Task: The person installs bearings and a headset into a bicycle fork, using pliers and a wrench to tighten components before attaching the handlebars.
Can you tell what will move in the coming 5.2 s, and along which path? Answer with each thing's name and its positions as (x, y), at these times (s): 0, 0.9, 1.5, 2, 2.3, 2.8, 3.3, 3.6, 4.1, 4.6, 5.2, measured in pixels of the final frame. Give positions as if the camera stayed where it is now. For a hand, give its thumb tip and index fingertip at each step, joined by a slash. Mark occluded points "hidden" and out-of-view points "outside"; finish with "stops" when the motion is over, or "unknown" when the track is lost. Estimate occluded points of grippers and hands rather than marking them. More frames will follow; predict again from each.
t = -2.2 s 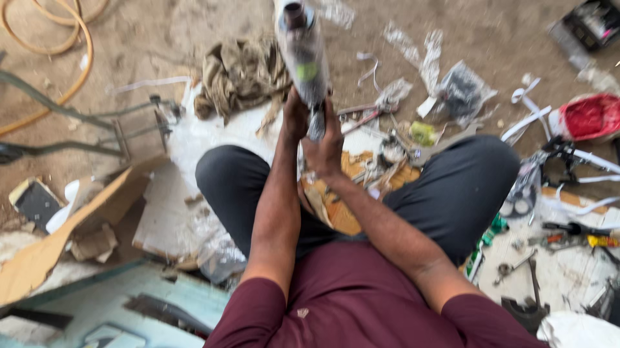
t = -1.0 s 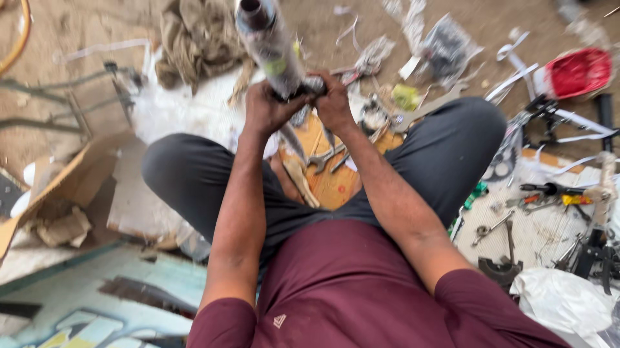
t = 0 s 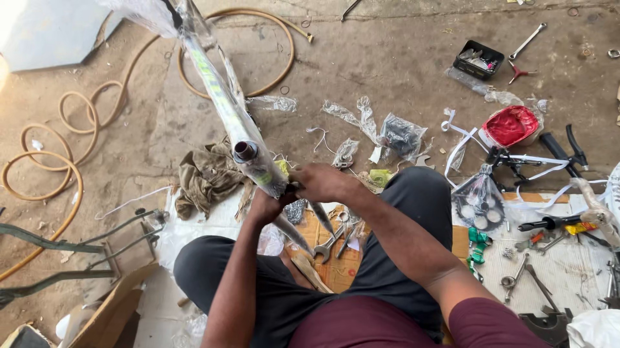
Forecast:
plastic-wrapped bicycle frame with fork: (239, 133) (254, 127) (260, 132) (257, 127) (260, 124) (253, 121) (242, 125) (242, 125) (247, 126) stops
right hand: (297, 195)/(294, 187) (300, 178)/(300, 166) (308, 134)/(306, 128) (316, 129)/(317, 130) (456, 79)/(453, 66) (312, 193)/(313, 183) (325, 182)/(312, 176) (314, 143)/(324, 126) (301, 169)/(302, 169) (301, 169)/(303, 169) (392, 100)/(426, 73)

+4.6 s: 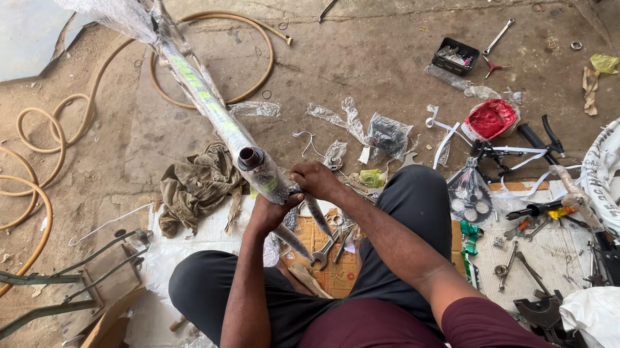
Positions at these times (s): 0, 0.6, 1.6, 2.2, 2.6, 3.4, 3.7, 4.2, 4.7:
plastic-wrapped bicycle frame with fork: (235, 137) (239, 139) (246, 135) (244, 136) (246, 138) stops
right hand: (293, 176)/(295, 175) (385, 102)/(417, 72) (366, 122)/(383, 98) (318, 198)/(304, 182) (309, 163)/(309, 151) (300, 201)/(299, 193) stops

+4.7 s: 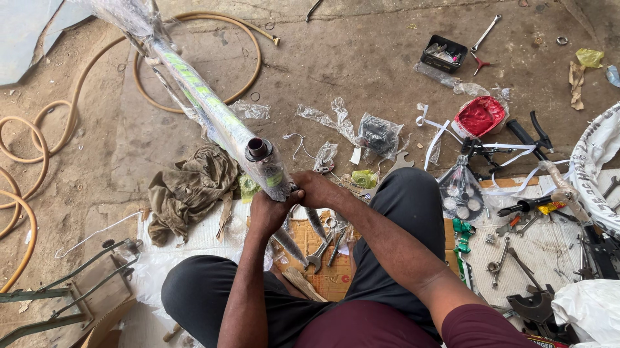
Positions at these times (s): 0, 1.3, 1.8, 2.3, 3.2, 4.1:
plastic-wrapped bicycle frame with fork: (237, 134) (243, 164) (251, 158) (243, 165) (242, 165) (235, 154)
red-handled slip-joint pliers: (308, 177) (308, 177) (305, 172) (320, 166) (300, 135) (307, 91)
left hand: (302, 195)/(290, 193) (306, 211)/(288, 204) (309, 204)/(296, 201) (306, 209)/(291, 206) (304, 207)/(289, 202) (298, 209)/(291, 207)
right hand: (292, 198)/(291, 189) (314, 179)/(316, 170) (300, 188)/(311, 180) (330, 170)/(338, 171) (322, 148)/(315, 142) (331, 90)/(325, 82)

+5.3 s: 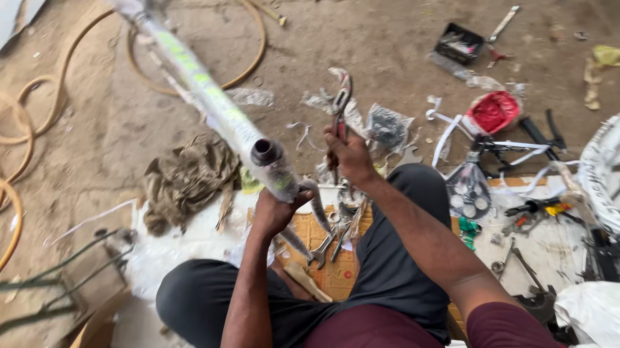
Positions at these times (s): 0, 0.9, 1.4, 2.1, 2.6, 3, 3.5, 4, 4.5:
plastic-wrapped bicycle frame with fork: (242, 131) (252, 130) (256, 128) (254, 121) (252, 120) (251, 118) (253, 124) stops
red-handled slip-joint pliers: (339, 121) (354, 109) (395, 99) (383, 95) (404, 136) (318, 141) (325, 133) (324, 132) (421, 117)
right hand: (332, 136)/(326, 133) (348, 117)/(350, 114) (369, 104)/(366, 106) (359, 104)/(356, 105) (376, 123)/(371, 126) (311, 162)/(313, 159) (308, 150)/(308, 150) (310, 147)/(309, 147) (395, 103)/(387, 107)

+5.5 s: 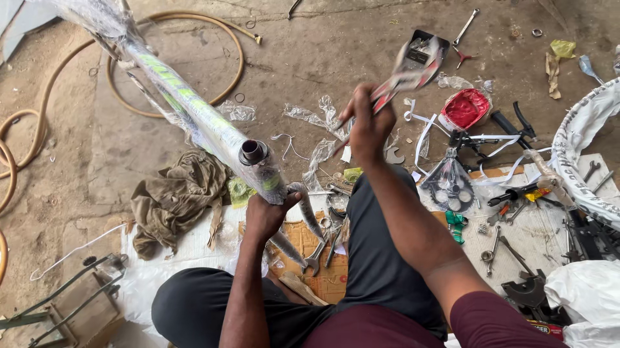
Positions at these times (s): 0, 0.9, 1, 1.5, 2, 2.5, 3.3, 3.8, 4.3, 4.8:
plastic-wrapped bicycle frame with fork: (231, 138) (228, 143) (230, 142) (226, 140) (229, 138) (224, 135) (228, 137) (239, 146) (240, 159) (237, 160)
red-handled slip-joint pliers: (386, 95) (294, 157) (294, 156) (293, 150) (299, 143) (395, 99) (329, 121) (290, 130) (275, 130) (271, 122)
left hand: (300, 198)/(290, 198) (298, 199)/(284, 195) (298, 199)/(287, 199) (297, 197)/(287, 199) (299, 197)/(289, 202) (298, 193)/(286, 193) (296, 193)/(281, 197) (298, 193)/(277, 187) (295, 196)/(279, 198) (294, 196)/(280, 202)
right hand: (362, 88)/(356, 94) (284, 169)/(285, 165) (282, 169)/(284, 164) (283, 167)/(285, 163) (286, 161)/(285, 158) (401, 81)/(382, 92) (322, 153)/(315, 133) (330, 135)/(300, 113) (309, 109)/(275, 107) (298, 92)/(300, 95)

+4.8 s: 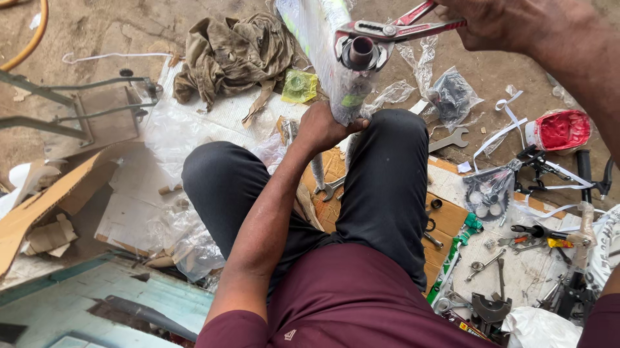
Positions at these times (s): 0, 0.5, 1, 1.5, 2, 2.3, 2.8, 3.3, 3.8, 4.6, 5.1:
plastic-wrapped bicycle frame with fork: (334, 50) (330, 51) (331, 48) (325, 42) (321, 32) (304, 27) (322, 50) (312, 59) (319, 74) (310, 66) (304, 41)
red-handled slip-joint pliers: (402, 30) (406, 62) (396, 29) (400, 66) (370, 113) hidden hidden hidden hidden hidden hidden
left hand: (367, 127)/(346, 123) (366, 125)/(342, 118) (364, 122)/(340, 116) (366, 125)/(340, 118) (363, 122)/(345, 111) (343, 118)/(322, 109) (320, 104)/(306, 90) (322, 109)/(311, 92) (326, 102)/(318, 85) (323, 112)/(317, 104) (321, 108)/(315, 103)
right hand: (463, 11)/(461, 16) (474, 70)/(473, 54) (451, 13)/(440, 1) (443, 86)/(436, 49) (369, 121)/(370, 107) (326, 117)/(325, 103) (324, 76)/(324, 70) (317, 80)/(325, 76) (327, 128)/(339, 119) (328, 113)/(335, 104) (325, 114)/(325, 102)

